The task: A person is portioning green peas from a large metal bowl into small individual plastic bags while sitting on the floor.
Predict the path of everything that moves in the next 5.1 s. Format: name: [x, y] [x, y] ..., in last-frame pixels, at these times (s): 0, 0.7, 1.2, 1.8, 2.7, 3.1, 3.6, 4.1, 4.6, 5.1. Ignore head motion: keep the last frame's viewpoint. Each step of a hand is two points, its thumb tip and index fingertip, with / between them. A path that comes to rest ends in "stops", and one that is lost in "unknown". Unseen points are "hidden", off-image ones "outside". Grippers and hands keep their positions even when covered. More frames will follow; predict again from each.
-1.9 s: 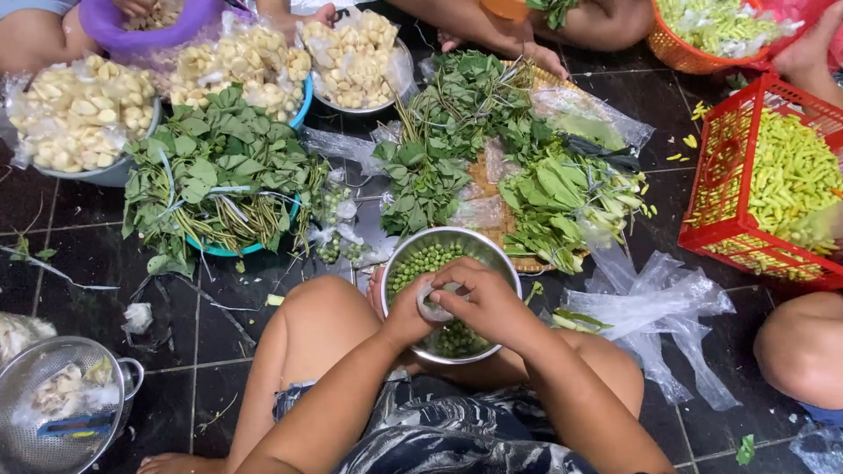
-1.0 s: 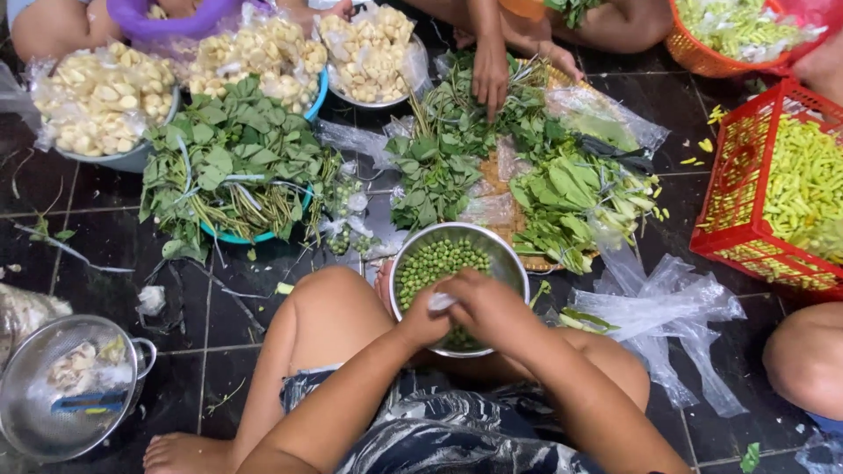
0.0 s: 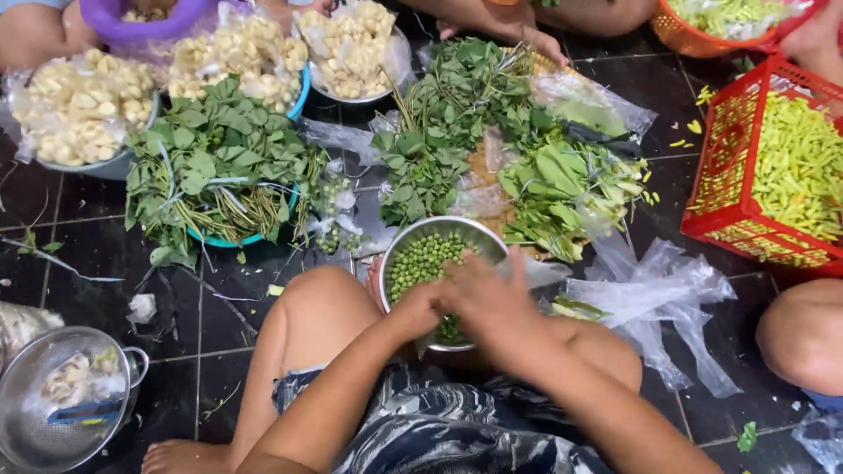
small clear plastic bag: [527, 274] [440, 264] [458, 289] [453, 281] [458, 304] [395, 234] hidden hidden hidden hidden
small clear plastic bag: hidden hidden hidden hidden hidden hidden hidden [487, 265] [442, 252] [462, 286]
left hand: [457, 305]/[453, 307] [446, 238]/[452, 229] [440, 293]/[446, 284] [461, 301]/[461, 300] [464, 305]/[462, 267] [391, 250]/[392, 226] [465, 294]/[458, 265] [465, 304]/[467, 298] [460, 301]/[462, 297] [445, 293]/[450, 290]
right hand: [461, 311]/[433, 278] [456, 303]/[446, 316] [462, 290]/[466, 273] [465, 288]/[469, 279] [457, 291]/[457, 291] [518, 262]/[517, 257] [564, 269]/[570, 271] [473, 294]/[477, 281] [486, 294]/[475, 288] [481, 284]/[476, 283]

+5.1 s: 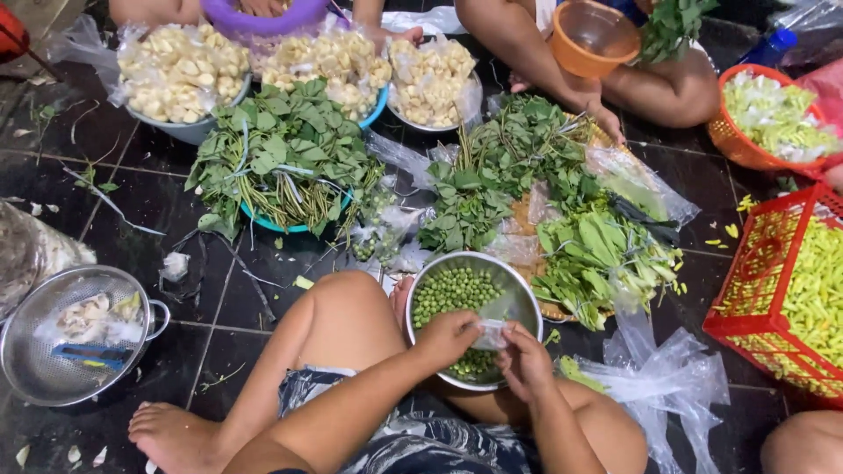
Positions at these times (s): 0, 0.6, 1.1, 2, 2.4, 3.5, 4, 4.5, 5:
small clear plastic bag: [491, 329] [474, 312] [478, 325] [463, 329] [470, 327] [470, 337] [512, 306] [505, 318] [485, 343]
left hand: [475, 331]/[479, 329] [461, 319]/[458, 316] [478, 340]/[478, 303] [474, 337]/[472, 298] [475, 337]/[476, 298] [483, 355]/[486, 312] [469, 348]/[471, 340] [473, 333]/[478, 329] [477, 350]/[469, 350]
right hand: [508, 332]/[504, 330] [501, 335]/[503, 325] [493, 339]/[488, 326] [471, 330]/[477, 317] [500, 309]/[498, 298] [480, 332]/[476, 320] [470, 348]/[465, 323] [550, 317]/[544, 302] [515, 344]/[508, 336]

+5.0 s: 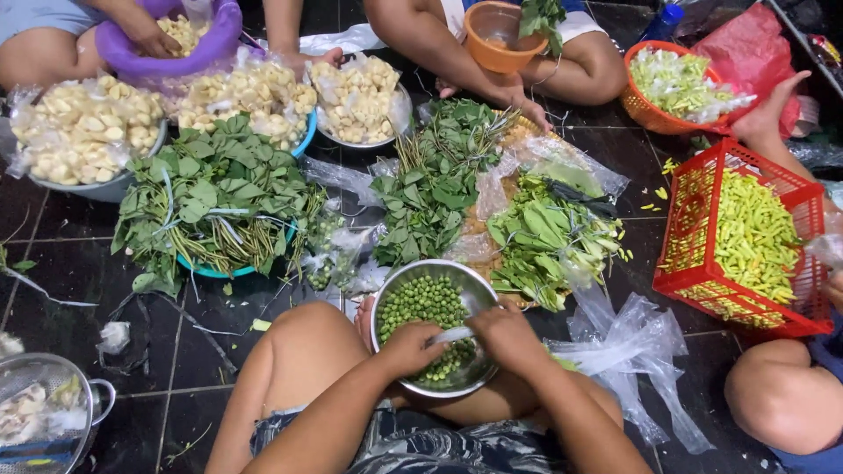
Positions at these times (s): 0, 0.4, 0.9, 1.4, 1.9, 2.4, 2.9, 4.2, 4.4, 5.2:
small clear plastic bag: [450, 337] [455, 325] [450, 347] [445, 324] [446, 309] [442, 324] [441, 332] [329, 241] hidden hidden
left hand: [444, 345]/[437, 346] [417, 301]/[422, 299] [438, 335]/[443, 332] [429, 328]/[430, 320] [441, 327]/[441, 319] [442, 334]/[439, 331] [438, 331]/[438, 330] [333, 257]/[316, 247] [344, 264]/[319, 240] [344, 254]/[327, 237]
right hand: [478, 331]/[471, 325] [491, 356]/[482, 354] [469, 339]/[460, 331] [453, 336]/[453, 303] [448, 327]/[452, 324] [450, 328]/[449, 325] [453, 326]/[452, 321] [581, 307]/[584, 299] [590, 309]/[598, 294] [629, 307]/[626, 290]

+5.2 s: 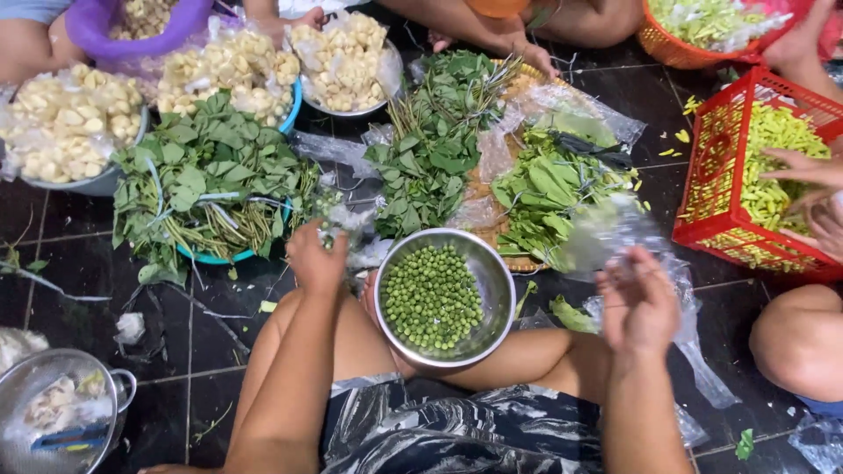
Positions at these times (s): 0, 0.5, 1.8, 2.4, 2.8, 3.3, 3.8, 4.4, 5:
small clear plastic bag: [609, 237] [488, 255] [445, 277] [470, 289] [437, 297] [438, 310] [436, 310] stops
left hand: [343, 236]/[323, 220] [437, 292]/[431, 289] [465, 327]/[459, 320] [448, 313]/[445, 304] [437, 311]/[439, 302] [419, 323]/[434, 283] [441, 316]/[436, 280] [446, 316]/[441, 282] [454, 323]/[446, 280]
right hand: [644, 269]/[641, 251] [590, 262]/[596, 239] [477, 313]/[473, 310] [476, 317]/[471, 322] [454, 324]/[447, 315] [453, 308]/[448, 305] [432, 347]/[435, 315] [452, 305]/[443, 287] [453, 314]/[439, 317]

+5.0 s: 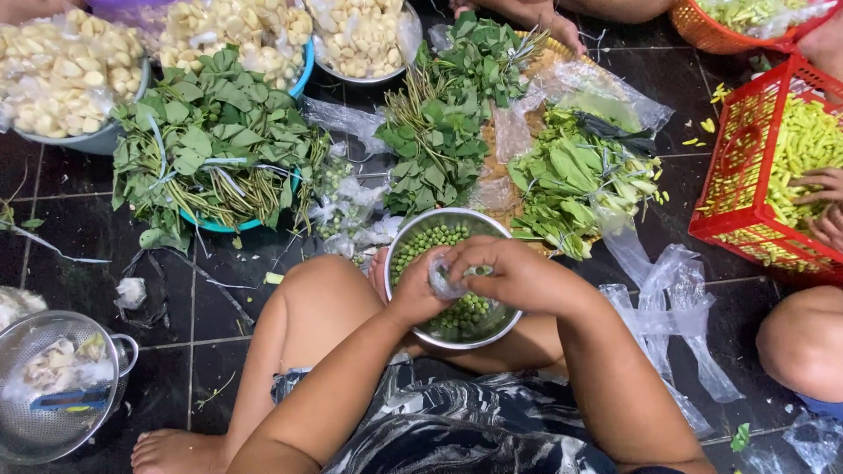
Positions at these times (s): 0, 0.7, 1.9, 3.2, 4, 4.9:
small clear plastic bag: [445, 276] [464, 282] [485, 268] [463, 298] [464, 268] [464, 274]
left hand: [463, 296]/[457, 253] [464, 300]/[463, 258] [449, 278]/[450, 274] [452, 295]/[456, 265] [451, 276]/[457, 270] [455, 286]/[454, 272]
right hand: [469, 286]/[454, 289] [464, 264]/[463, 251] [563, 234]/[562, 225] [470, 281]/[468, 280] [455, 283]/[461, 283] [470, 284]/[467, 277]

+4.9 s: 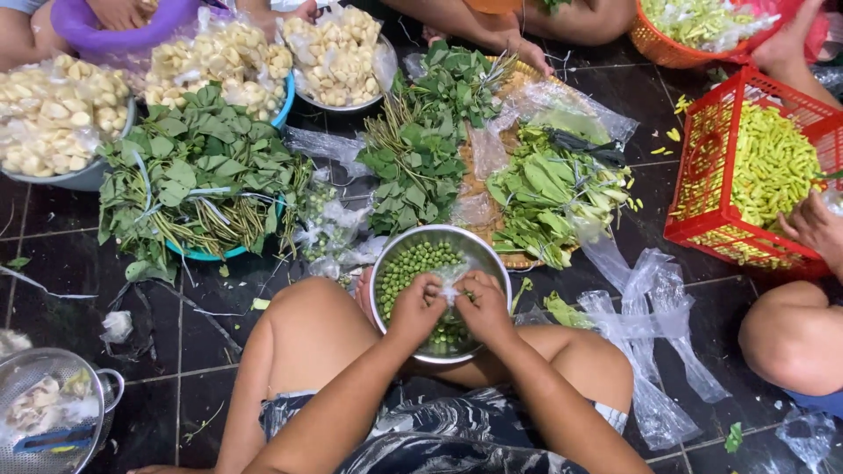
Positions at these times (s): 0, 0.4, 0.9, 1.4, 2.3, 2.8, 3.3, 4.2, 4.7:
small clear plastic bag: [450, 290] [453, 295] [446, 289] [459, 269] hidden hidden hidden hidden hidden
small clear plastic bag: hidden hidden hidden hidden hidden hidden [539, 305] [495, 270] [449, 262]
left hand: [443, 302]/[441, 288] [445, 303]/[447, 302] [438, 279]/[443, 260] [452, 304]/[424, 253] [413, 283]/[404, 248] [414, 285]/[412, 257] [419, 288]/[421, 266] [456, 312]/[459, 307] [442, 301]/[442, 300]
right hand: [457, 300]/[454, 293] [462, 295]/[466, 286] [443, 303]/[446, 303] [471, 262]/[468, 258] [581, 303]/[593, 300] [587, 299]/[593, 294] [576, 297]/[575, 298] [473, 302]/[468, 284] [475, 294]/[476, 290]

